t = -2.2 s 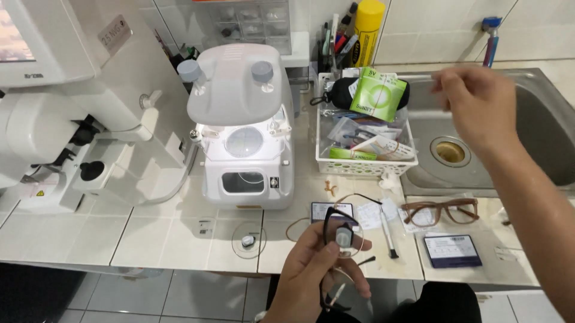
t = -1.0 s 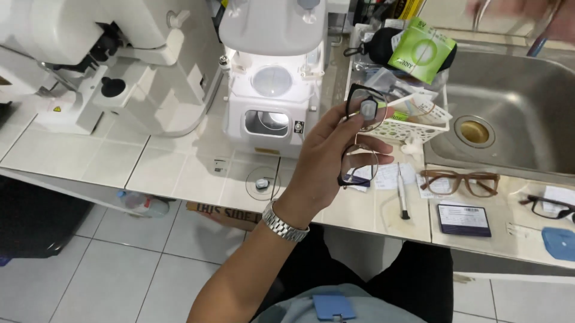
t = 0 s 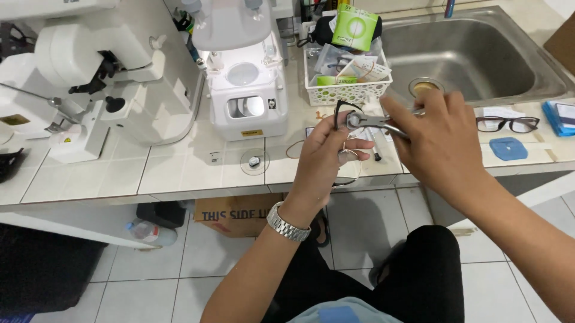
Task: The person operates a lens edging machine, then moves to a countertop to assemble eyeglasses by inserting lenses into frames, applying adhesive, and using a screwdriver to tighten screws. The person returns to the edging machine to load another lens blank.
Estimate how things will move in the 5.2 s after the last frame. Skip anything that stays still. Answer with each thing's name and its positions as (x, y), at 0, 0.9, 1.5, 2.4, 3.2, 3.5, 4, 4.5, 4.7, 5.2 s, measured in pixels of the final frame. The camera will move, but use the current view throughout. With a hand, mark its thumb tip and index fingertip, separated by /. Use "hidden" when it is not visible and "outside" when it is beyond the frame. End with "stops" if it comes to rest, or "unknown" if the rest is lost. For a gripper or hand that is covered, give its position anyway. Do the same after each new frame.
black and metal rimmed eyeglasses: (347, 146) (353, 159) (343, 161) (354, 131) (365, 130) (360, 127) (359, 128) (365, 127) (365, 127) (365, 131)
metal pliers: (385, 123) (384, 144) (407, 135) (422, 156) (420, 160) (422, 161) (428, 163) (423, 168) stops
small black lens block with adhesive pad: (354, 120) (363, 140) (389, 122) (417, 137) (415, 143) (418, 143) (425, 146) (421, 151) (420, 154) (422, 156)
left hand: (346, 125)/(357, 115) (363, 150)/(364, 127) (348, 147)/(354, 129) (349, 129)/(373, 102) (357, 135)/(384, 100) (353, 135)/(381, 102) (353, 124)/(374, 94) (364, 120)/(381, 82) (362, 121)/(381, 84) (361, 135)/(378, 85)
right hand: (393, 124)/(387, 97) (409, 143)/(412, 150) (406, 140)/(397, 140) (405, 159)/(401, 182) (403, 163)/(398, 186) (404, 163)/(399, 186) (410, 167)/(411, 188) (405, 172)/(407, 193) stops

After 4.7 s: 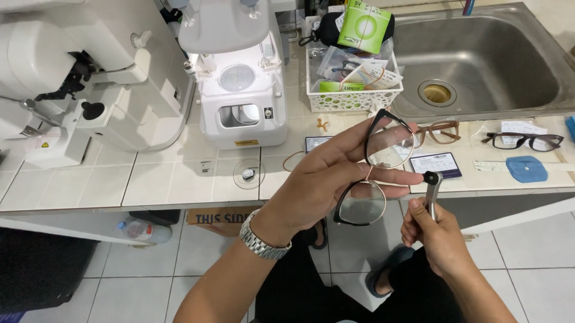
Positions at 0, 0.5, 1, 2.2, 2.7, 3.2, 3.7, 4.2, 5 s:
black and metal rimmed eyeglasses: (376, 170) (375, 178) (376, 182) (335, 160) (332, 165) stops
metal pliers: (431, 196) (434, 198) (435, 200) (444, 208) (408, 203) (414, 144) outside outside outside
small black lens block with adhesive pad: (430, 178) (433, 180) (434, 182) (443, 189) (403, 185) (355, 132) (284, 115) (225, 121) (201, 110)
left hand: (372, 161)/(395, 115) (370, 177)/(392, 118) (373, 183)/(402, 133) (343, 171)/(359, 156) (404, 198)/(409, 172) (359, 140)/(356, 121) (290, 120)/(283, 102) (229, 128)/(224, 118) (194, 102)/(204, 102)
right hand: (412, 199)/(412, 222) (413, 202)/(414, 225) (414, 203)/(413, 225) (424, 209)/(423, 231) (390, 209)/(396, 234) (404, 141)/(402, 162) outside outside (197, 105)/(205, 119)

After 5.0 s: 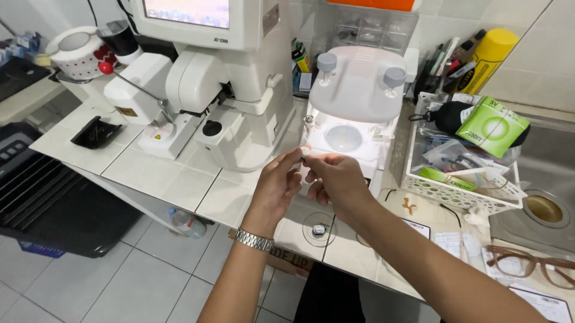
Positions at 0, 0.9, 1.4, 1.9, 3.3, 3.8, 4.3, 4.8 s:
small black lens block with adhesive pad: (304, 158) (305, 145) (296, 131) (296, 135) (295, 129) hidden hidden hidden
round clear lens blank with block: (319, 230) (319, 230) (319, 230) (319, 230) (319, 230) (319, 230) (345, 237) outside
clear demo lens with printed label: hidden hidden hidden hidden hidden (283, 219) (307, 227) outside
left hand: (301, 150)/(306, 149) (304, 137)/(305, 144) (290, 129)/(293, 129) (298, 130)/(297, 132) (290, 128)/(294, 126) (290, 217)/(294, 206) (319, 241)/(313, 221) outside
right hand: (304, 155)/(305, 168) (313, 142)/(309, 148) (293, 117)/(292, 141) (298, 118)/(304, 140) (296, 116)/(307, 127) (315, 251)/(325, 218) (338, 265)/(366, 223) outside

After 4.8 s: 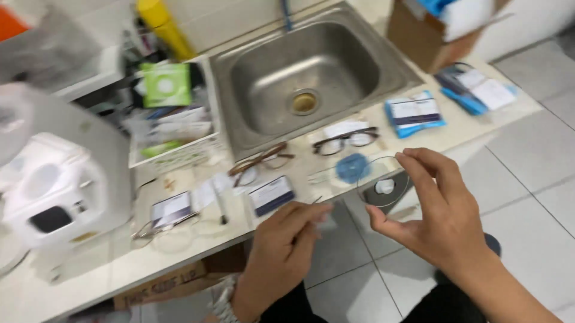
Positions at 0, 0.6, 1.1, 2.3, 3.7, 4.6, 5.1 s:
round clear lens blank with block: (385, 185) outside outside outside outside outside outside
clear demo lens with printed label: (314, 205) outside outside outside outside outside outside
left hand: (309, 219)/(328, 204) outside outside outside outside outside outside
right hand: (372, 201)/(403, 154) outside outside outside outside outside outside

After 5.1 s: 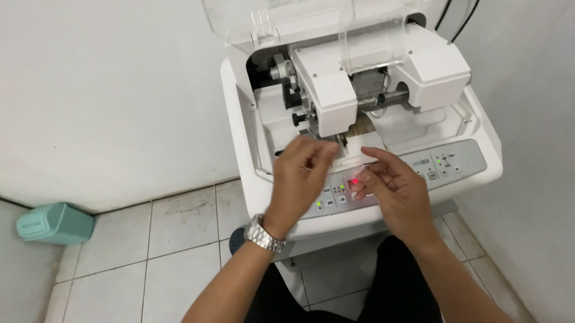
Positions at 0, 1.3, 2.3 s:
clear demo lens with printed label: (361, 180) (302, 119) (304, 122)
left hand: (340, 149)/(335, 146) (296, 116)/(289, 105) (290, 102)/(300, 120)
right hand: (365, 173)/(363, 153) (312, 122)/(320, 127) (309, 122)/(320, 126)

